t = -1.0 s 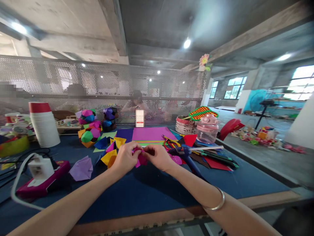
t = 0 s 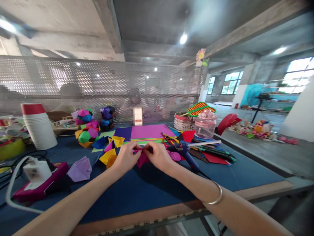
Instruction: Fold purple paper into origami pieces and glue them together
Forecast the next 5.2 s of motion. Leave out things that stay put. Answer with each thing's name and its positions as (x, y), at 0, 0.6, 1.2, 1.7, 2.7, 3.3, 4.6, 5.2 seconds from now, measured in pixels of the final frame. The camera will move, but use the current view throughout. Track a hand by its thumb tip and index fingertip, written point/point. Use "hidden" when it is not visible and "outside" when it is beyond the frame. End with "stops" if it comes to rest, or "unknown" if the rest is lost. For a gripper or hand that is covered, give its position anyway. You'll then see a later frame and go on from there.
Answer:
magenta folded paper piece: (142, 157) (144, 155) (142, 148) (140, 154) (141, 153) (139, 153) (140, 153) (140, 151)
left hand: (139, 151)/(141, 152) (139, 148)/(141, 151) (138, 145)/(138, 144) (141, 146)/(138, 150) (142, 148)/(141, 147) (140, 147)/(141, 145) (142, 147)/(143, 147) (138, 144)/(141, 144)
right hand: (145, 151)/(143, 152) (145, 148)/(143, 149) (148, 146)/(146, 145) (144, 149)/(142, 147) (146, 147)/(143, 147) (145, 147)/(141, 145) (144, 148)/(143, 151) (141, 145)/(142, 146)

